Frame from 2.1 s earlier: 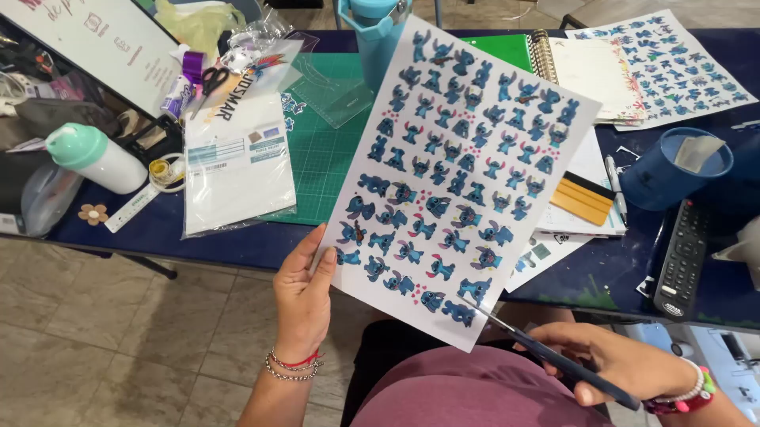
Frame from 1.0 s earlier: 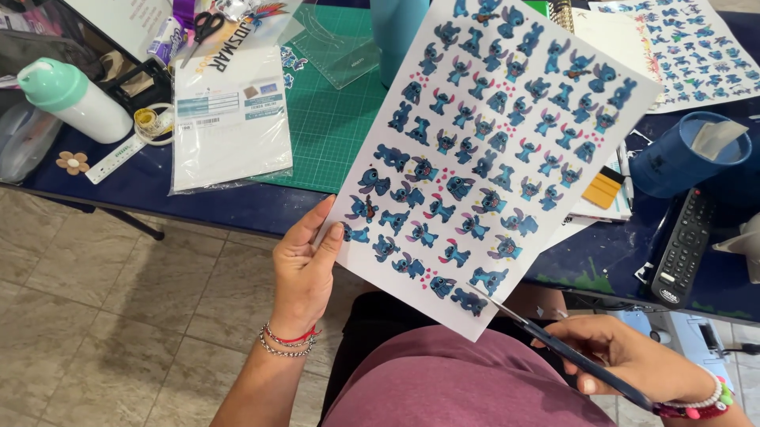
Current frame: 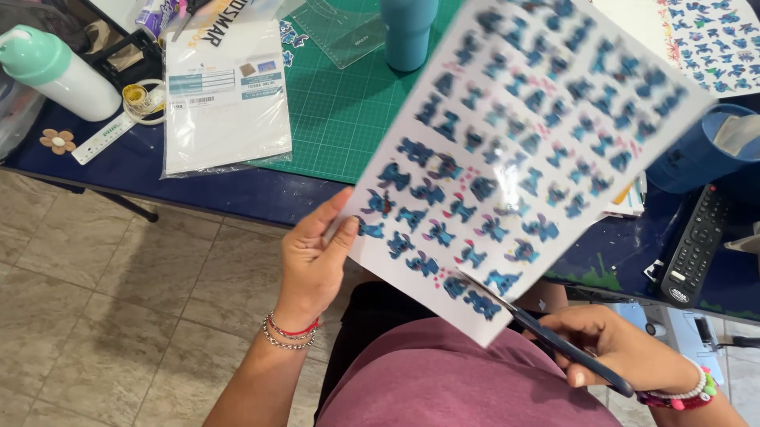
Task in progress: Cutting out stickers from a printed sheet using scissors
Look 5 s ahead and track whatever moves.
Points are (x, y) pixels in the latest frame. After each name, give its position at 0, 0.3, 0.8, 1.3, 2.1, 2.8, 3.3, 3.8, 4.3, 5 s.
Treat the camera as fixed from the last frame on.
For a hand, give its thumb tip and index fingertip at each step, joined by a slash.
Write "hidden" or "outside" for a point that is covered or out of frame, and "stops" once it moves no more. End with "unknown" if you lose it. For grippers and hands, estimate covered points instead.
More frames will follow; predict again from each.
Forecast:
printed sheet of blue Stitch stickers: (517, 148) (522, 154) (537, 167) (548, 175) (569, 190) (504, 232) (496, 226) (502, 229) (512, 230) (522, 238)
dark blue-handled scissors: (537, 329) (530, 324) (529, 331) (533, 330) (525, 338) (544, 334) (537, 327) (541, 333) (537, 328) (530, 326)
left hand: (355, 225)/(347, 194) (359, 228)/(355, 196) (364, 229)/(360, 198) (383, 236)/(382, 204) (402, 244)/(401, 212) (426, 276)/(438, 220) (428, 278)/(439, 221) (430, 280)/(445, 223) (436, 284)/(452, 226) (443, 298)/(462, 234)
right hand: (571, 379)/(530, 351) (552, 376)/(519, 346) (568, 384)/(549, 374) (548, 370)/(514, 339) (537, 391)/(535, 357) (556, 366)/(527, 346) (560, 356)/(525, 347) (552, 366)/(531, 353) (547, 349)/(522, 346) (548, 347)/(512, 337)

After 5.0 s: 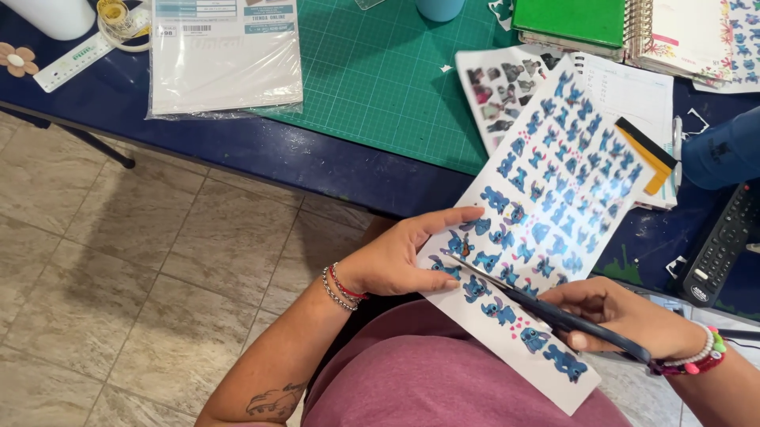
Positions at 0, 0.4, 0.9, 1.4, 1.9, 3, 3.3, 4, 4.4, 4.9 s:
printed sheet of blue Stitch stickers: (546, 219) (554, 221) (568, 215) (556, 201) (560, 212) (400, 168) (403, 137) (449, 149) (453, 145) (454, 137)
dark blue-handled scissors: (546, 311) (546, 312) (540, 312) (536, 305) (540, 324) (593, 130) (620, 288) (582, 316) stops
wide-margin strip of Stitch stickers: hidden hidden hidden (527, 340) (506, 322) (561, 110) (550, 109) hidden hidden hidden
left hand: (455, 284)/(478, 214) (460, 295)/(491, 223) (468, 301)/(500, 229) (470, 290)/(490, 209) (460, 277)/(474, 212) (308, 229)/(305, 196) (308, 213)/(300, 177) (341, 218)/(333, 179) (344, 222)/(338, 182) (344, 225)/(336, 185)
right hand: (567, 336)/(525, 319) (570, 337)/(528, 323) (564, 342)/(521, 316) (561, 334)/(510, 315) (533, 356)/(522, 327) (577, 152)/(593, 133) (623, 315)/(570, 264) (617, 357)/(531, 310) (620, 365)/(539, 327) (611, 364)/(553, 338)

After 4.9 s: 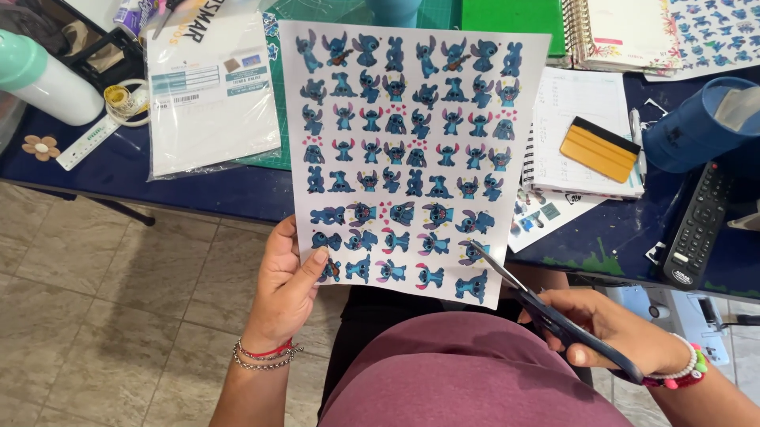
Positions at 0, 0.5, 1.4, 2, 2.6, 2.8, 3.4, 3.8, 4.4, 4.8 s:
printed sheet of blue Stitch stickers: (410, 160) (449, 166) (495, 195) (465, 181) (464, 166) (463, 167) (477, 176) (491, 178) (497, 183) (502, 193)
dark blue-handled scissors: (549, 314) (559, 338) (558, 353) (547, 343) (529, 330) (530, 327) (524, 332) stops
left hand: (320, 252)/(310, 217) (324, 237)/(326, 202) (354, 216)/(370, 178) (332, 224)/(340, 185) (335, 228)/(339, 185) (334, 230)/(338, 190) (343, 234)/(351, 195) (356, 236)/(368, 199) (364, 240)/(377, 198) (371, 244)/(384, 200)
right hand: (573, 352)/(532, 336) (579, 371)/(535, 354) (579, 385)/(536, 366) (574, 381)/(544, 368) (550, 366)/(529, 358) (548, 370)/(523, 355) (541, 375)/(532, 363) (540, 375)/(511, 362) (536, 374)/(536, 360) (538, 375)/(532, 362)

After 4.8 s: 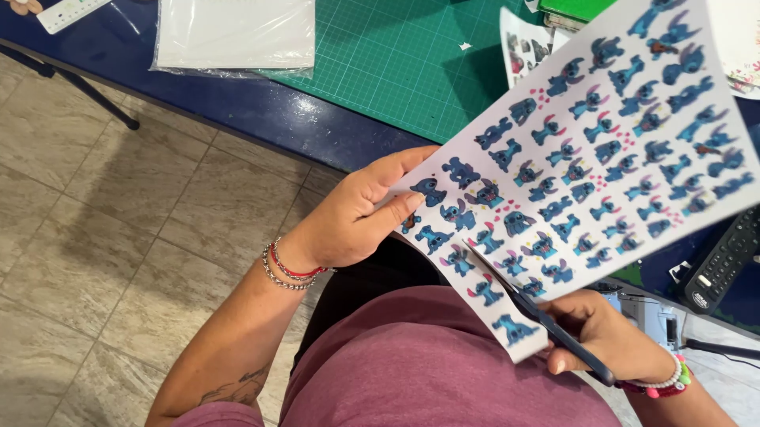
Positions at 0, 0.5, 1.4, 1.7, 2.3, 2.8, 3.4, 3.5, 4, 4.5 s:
printed sheet of blue Stitch stickers: (594, 172) (556, 144) (558, 161) (564, 162) (567, 174) (566, 176) (571, 191) (572, 198) (588, 195) (600, 195)
dark blue-handled scissors: (541, 318) (567, 329) (564, 319) (564, 319) (559, 318) (570, 320) stops
left hand: (419, 198)/(446, 152) (408, 239)/(453, 178) (424, 254)/(466, 187) (424, 261)/(469, 191) (422, 262)/(475, 199) (426, 247)/(465, 191) (438, 280)/(484, 213) (440, 281)/(488, 216) (443, 291)/(498, 224) (444, 285)/(504, 224)
right hand: (552, 367)/(539, 351) (561, 354)/(531, 320) (566, 366)/(522, 307) (563, 364)/(554, 332) (577, 355)/(568, 325) (610, 371)/(573, 331) (616, 359)/(548, 310) (602, 355)/(537, 326) (605, 359)/(537, 333) (608, 360)/(573, 354)

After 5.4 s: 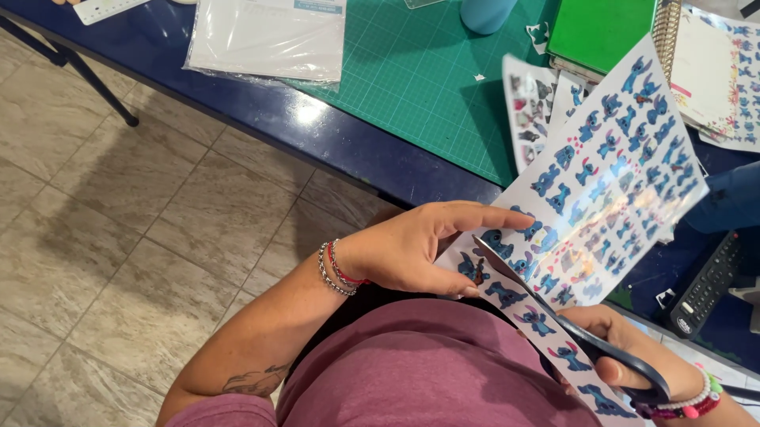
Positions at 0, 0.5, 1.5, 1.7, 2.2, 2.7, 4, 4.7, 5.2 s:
printed sheet of blue Stitch stickers: (600, 190) (608, 193) (626, 201) (643, 212) (650, 217) (635, 210) (615, 220) (591, 198) hidden
dark blue-handled scissors: (568, 326) (568, 332) (565, 333) (566, 336) (568, 336) (570, 336) (575, 330) (571, 338) (548, 328)
narrow strip of Stitch stickers: hidden hidden hidden hidden (545, 354) (553, 351) (539, 350) (566, 314) (550, 283)
left hand: (480, 293)/(526, 225) (478, 293)/(527, 225) (480, 307)/(535, 239) (474, 311)/(536, 247) (477, 317)/(541, 251) (481, 315)/(542, 247) (473, 311)/(536, 246) (470, 281)/(510, 215) unknown
right hand: (604, 356)/(526, 350) (604, 377)/(534, 352) (602, 370)/(524, 341) (607, 380)/(524, 338) (618, 377)/(532, 354) (611, 364)/(528, 352) (612, 365)/(552, 345) (590, 386)/(534, 336) (589, 306)/(574, 284)

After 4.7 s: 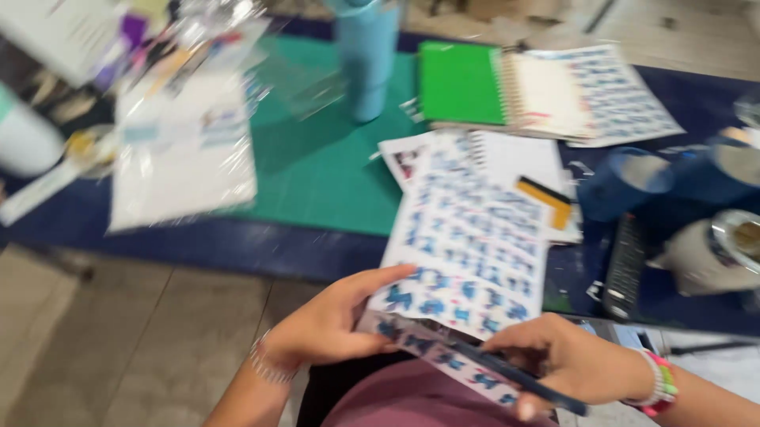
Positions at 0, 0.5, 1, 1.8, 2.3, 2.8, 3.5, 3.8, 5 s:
printed sheet of blue Stitch stickers: (469, 237) hidden hidden (365, 184) (413, 206) (426, 206) (443, 211) (448, 215) (455, 229)
dark blue-handled scissors: (499, 365) (491, 359) (485, 354) (528, 225) (539, 342) (552, 352) (537, 356) (536, 359) (526, 363)
narrow strip of Stitch stickers: (442, 358) (449, 325) (453, 304) (507, 141) (507, 141) (507, 141) (507, 141) (507, 141) hidden
right hand: (517, 409)/(476, 372) (527, 322)/(507, 307) (485, 350)/(457, 321) (523, 254)/(535, 220) (562, 366)/(505, 342) (569, 384)/(516, 348) (561, 385)/(508, 356) (561, 391)/(515, 365) (554, 391)/(514, 384)

